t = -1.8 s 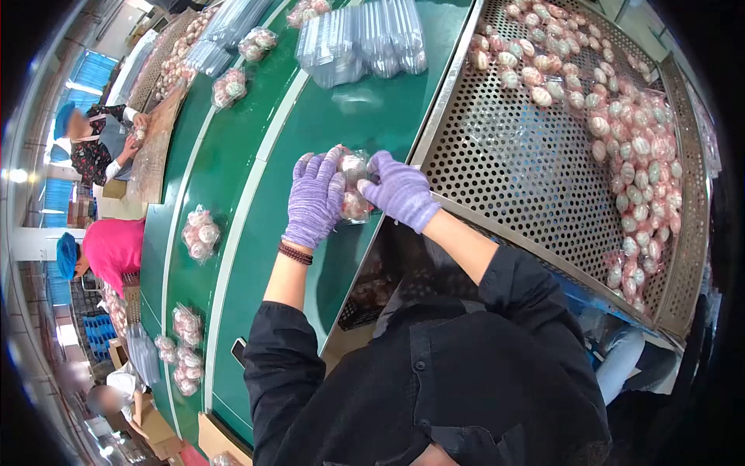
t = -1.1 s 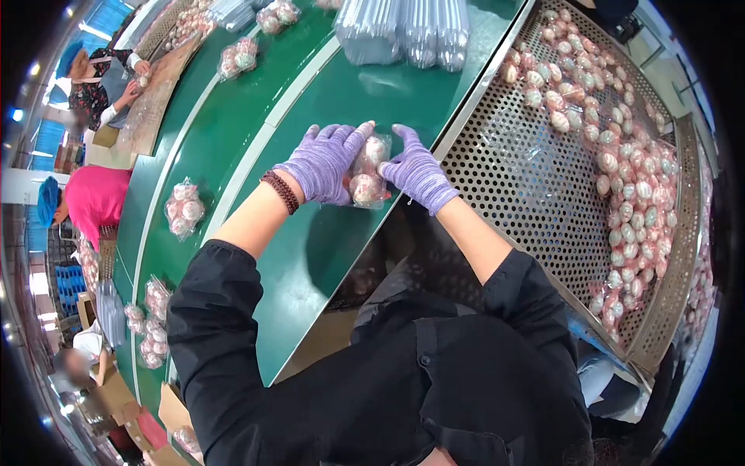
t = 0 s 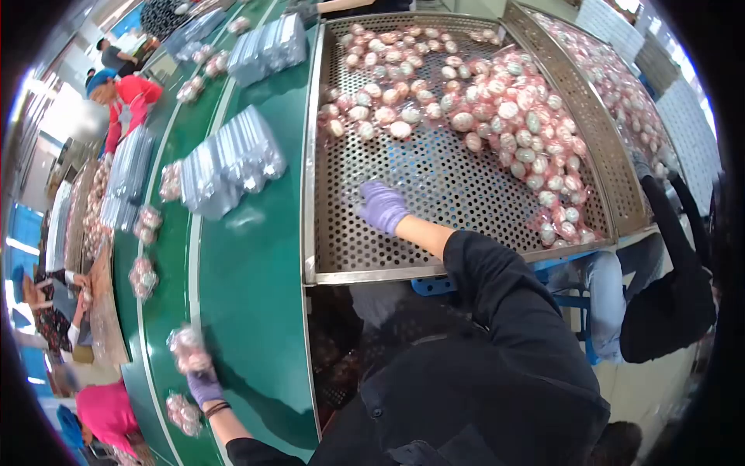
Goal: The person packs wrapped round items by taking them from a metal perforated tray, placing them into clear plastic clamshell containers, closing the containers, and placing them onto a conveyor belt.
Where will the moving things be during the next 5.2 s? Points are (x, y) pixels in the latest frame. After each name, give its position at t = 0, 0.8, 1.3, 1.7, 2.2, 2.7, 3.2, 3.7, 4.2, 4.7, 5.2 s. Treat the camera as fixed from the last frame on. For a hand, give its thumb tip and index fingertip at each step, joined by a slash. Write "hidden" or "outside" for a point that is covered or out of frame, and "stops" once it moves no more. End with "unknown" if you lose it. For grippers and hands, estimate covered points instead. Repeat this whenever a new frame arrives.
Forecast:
clear clamshell pack of wrapped eggs: (187, 348) hidden hidden (177, 403) stops
clear plastic clamshell container: (378, 186) (399, 286) (256, 329) (253, 317) (250, 313) (235, 314) (218, 315) (216, 320) (247, 315) (249, 313) (239, 321)
egg in red-printed wrapper: hidden hidden hidden (519, 213) (441, 207) (324, 265) (218, 327) (236, 321) (242, 328) (246, 328) (242, 320)
egg in red-printed wrapper: hidden hidden hidden (528, 246) (442, 233) (431, 225) (431, 225) (431, 225) (431, 225) (422, 221) (340, 248)
left hand: (189, 365)/(192, 357) (347, 312)/(338, 280) (236, 344)/(222, 331) (261, 335)/(224, 319) (262, 339)/(227, 319) (260, 336)/(228, 313) (258, 329)/(220, 307) (242, 333)/(227, 314) (242, 323)/(236, 318) (237, 322)/(242, 318) (238, 317)/(233, 307)
right hand: (360, 205)/(362, 198) (392, 288)/(384, 281) (553, 204)/(558, 196) (533, 236)/(528, 208) (463, 198)/(428, 194) (323, 242)/(316, 264) (228, 336)/(208, 319) (241, 324)/(227, 310) (303, 321)/(284, 297) (430, 231)/(416, 217) (344, 245)/(328, 251)

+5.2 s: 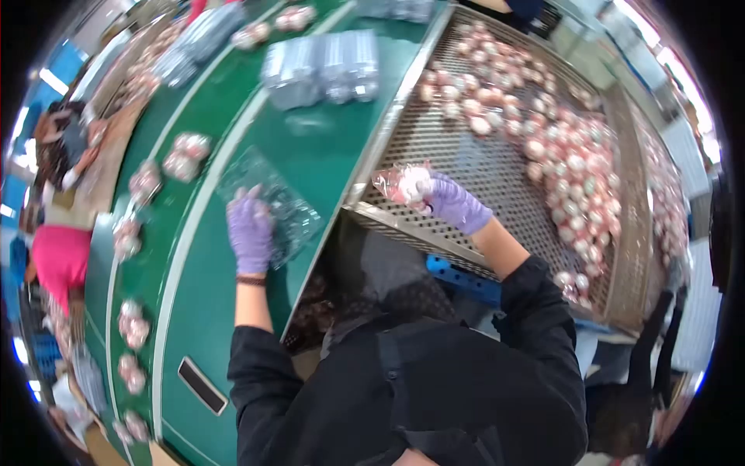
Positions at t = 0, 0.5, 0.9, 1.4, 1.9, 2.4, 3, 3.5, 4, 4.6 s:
clear plastic clamshell container: (270, 206) (264, 204) (262, 205) (270, 235) (272, 229) (256, 229) (256, 231) (244, 237) (249, 229) (249, 223)
egg in red-printed wrapper: (412, 184) (280, 184) (277, 198) hidden hidden hidden hidden hidden hidden hidden
egg in red-printed wrapper: hidden hidden hidden hidden hidden hidden (401, 182) (295, 231) (294, 229) (290, 226)
left hand: (262, 207)/(260, 196) (253, 208)/(258, 195) (262, 213)/(261, 204) (282, 212)/(272, 190) (279, 216)/(277, 212) (279, 219)/(278, 213) (272, 214)/(277, 211) (257, 213)/(272, 207) (283, 213)/(275, 201) (266, 203)/(277, 196)
right hand: (420, 183)/(396, 183) (271, 185)/(280, 181) (283, 201)/(268, 190) (270, 209)/(270, 192) (526, 271)/(528, 264) (504, 274)/(514, 259) (426, 175)/(393, 160) (299, 243)/(291, 220) (298, 246)/(293, 203) (285, 234)/(293, 213)

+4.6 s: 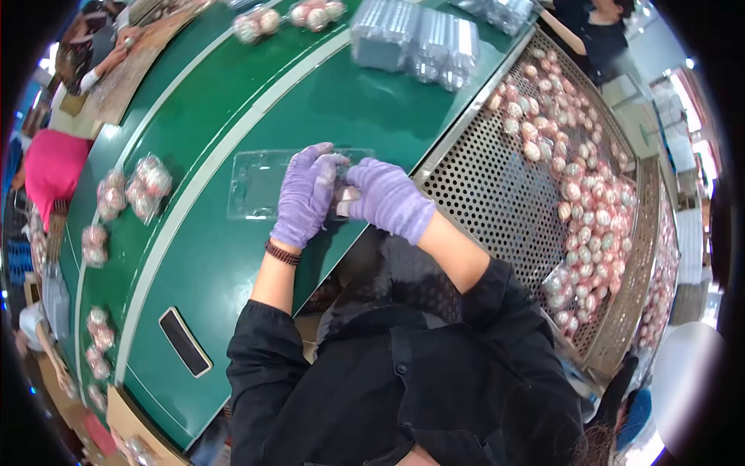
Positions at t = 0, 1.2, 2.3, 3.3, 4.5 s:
clear plastic clamshell container: (300, 184) (314, 180) (310, 220) (299, 208) (319, 209)
egg in red-printed wrapper: (347, 200) (320, 205) (326, 268) (321, 259) hidden
egg in red-printed wrapper: hidden hidden (470, 264) (346, 226) (351, 177)
left hand: (332, 167)/(341, 162) (321, 165)/(315, 143) (328, 222)/(337, 204) (325, 214)/(328, 196) (347, 186)/(329, 171)
right hand: (340, 208)/(353, 186) (570, 297)/(573, 297) (503, 295)/(470, 229) (347, 234)/(348, 203) (339, 225)/(349, 168)

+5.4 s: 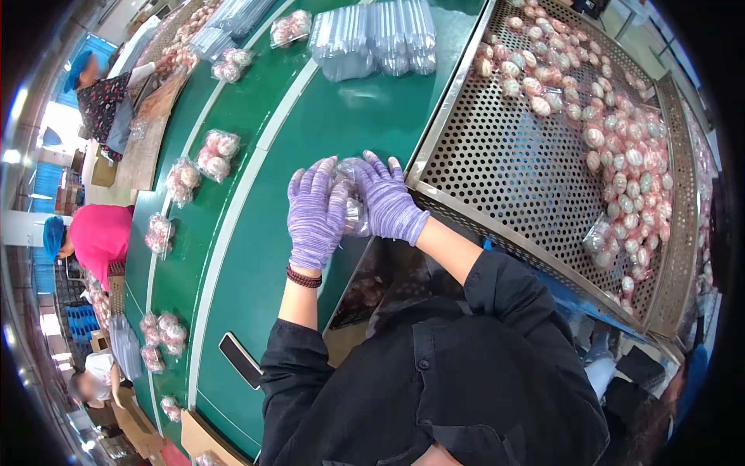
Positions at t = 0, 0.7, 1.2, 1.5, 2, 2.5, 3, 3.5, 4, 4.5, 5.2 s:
clear plastic clamshell container: (347, 198) (350, 191) (341, 191) (339, 187) (335, 185) (331, 182) (323, 182) (303, 176) (315, 178) (323, 177) (276, 163)
left hand: (337, 187)/(334, 163) (336, 174)/(332, 162) (342, 235)/(336, 160) (349, 234)/(330, 163) (349, 229)/(329, 162) (339, 214)/(334, 151) (335, 206)/(340, 147) (305, 218)/(301, 212) (328, 207)/(328, 202) (332, 195)/(324, 196) (264, 180)/(269, 185)
right hand: (343, 227)/(351, 165) (364, 198)/(373, 187) (374, 180)/(367, 185) (374, 176)/(366, 183) (363, 187)/(370, 179) (361, 180)/(372, 173) (365, 179)/(368, 147) (360, 154)/(364, 144) (362, 161)/(363, 160) (368, 163)/(367, 155) (422, 48)/(418, 33)

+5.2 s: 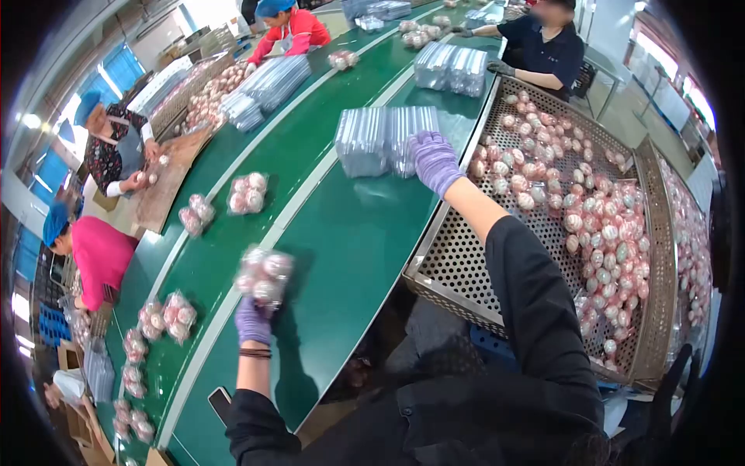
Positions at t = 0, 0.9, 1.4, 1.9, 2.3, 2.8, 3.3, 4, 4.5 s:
clear plastic clamshell container: (263, 276) (147, 431) stops
clear plastic clamshell container: (421, 146) (353, 231) (306, 312) (301, 314) stops
egg in red-printed wrapper: hidden hidden hidden (619, 343) (615, 320) (528, 297) (400, 370) (422, 381) (413, 425)
left hand: (249, 285)/(253, 291) (312, 307)/(312, 286) (306, 333)/(302, 321) (297, 339)/(294, 321) (300, 343)/(295, 321) (268, 348)/(237, 324) (376, 358)/(375, 350) (398, 357)/(401, 351) (390, 403)/(406, 377)
right hand: (417, 158)/(413, 141) (371, 262)/(375, 257) (500, 334)/(505, 317) (603, 358)/(612, 346) (622, 322)/(615, 309) (547, 284)/(524, 288) (441, 379)/(412, 370) (418, 405)/(414, 372) (426, 459)/(420, 427)

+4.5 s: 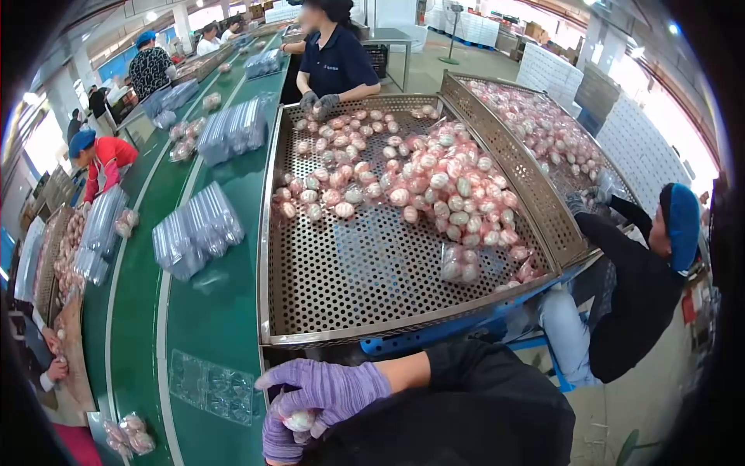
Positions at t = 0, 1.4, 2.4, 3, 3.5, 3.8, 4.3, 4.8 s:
clear plastic clamshell container: (214, 387) (214, 387) (207, 382) (217, 382) (211, 373) (207, 365) (208, 365) (213, 368)
egg in red-printed wrapper: (299, 417) (216, 383) hidden (215, 395) (212, 390) (202, 375) hidden hidden
clear clamshell pack of wrapped eggs: (460, 264) (460, 264) (460, 264) (458, 262) (436, 264) (300, 275) (127, 343) (123, 353)
left hand: (276, 409)/(292, 388) (232, 418)/(197, 424) (201, 400)/(192, 385) (210, 391)/(212, 388) (209, 385)/(211, 384) (208, 376)/(207, 376) stops
right hand: (315, 437)/(277, 409) (213, 385)/(211, 375) (213, 403)/(215, 395) (452, 233)/(453, 233) (438, 258)/(438, 251) (324, 251)/(305, 246) (134, 348)/(126, 343) (193, 315)/(186, 304)

